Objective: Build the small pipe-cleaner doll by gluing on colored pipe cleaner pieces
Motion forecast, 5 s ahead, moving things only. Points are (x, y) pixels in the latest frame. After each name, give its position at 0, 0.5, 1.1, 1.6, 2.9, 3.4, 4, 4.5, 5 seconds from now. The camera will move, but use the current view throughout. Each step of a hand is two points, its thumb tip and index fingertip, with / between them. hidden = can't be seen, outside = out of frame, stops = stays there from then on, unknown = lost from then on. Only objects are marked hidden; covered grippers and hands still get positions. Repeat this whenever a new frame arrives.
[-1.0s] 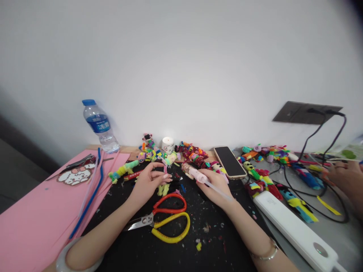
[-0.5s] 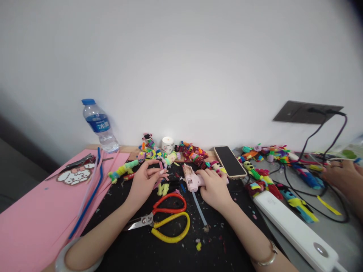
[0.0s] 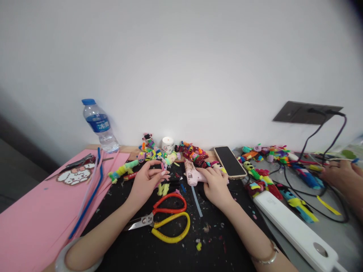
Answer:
short pink pipe cleaner piece: (163, 167) (164, 167) (173, 174) (178, 179) (181, 183) stops
short black pipe cleaner piece: hidden hidden hidden (190, 187) (185, 185) (182, 187) stops
left hand: (168, 170)/(162, 165) (169, 171)/(163, 165) (175, 180)/(172, 172) (179, 185)/(179, 178) (178, 187)/(179, 186) (179, 189)/(181, 187) stops
right hand: (208, 184)/(196, 170) (202, 191)/(203, 193) (200, 184)/(198, 182) (190, 188)/(192, 184) (187, 185)/(188, 185) (188, 185)/(187, 186) stops

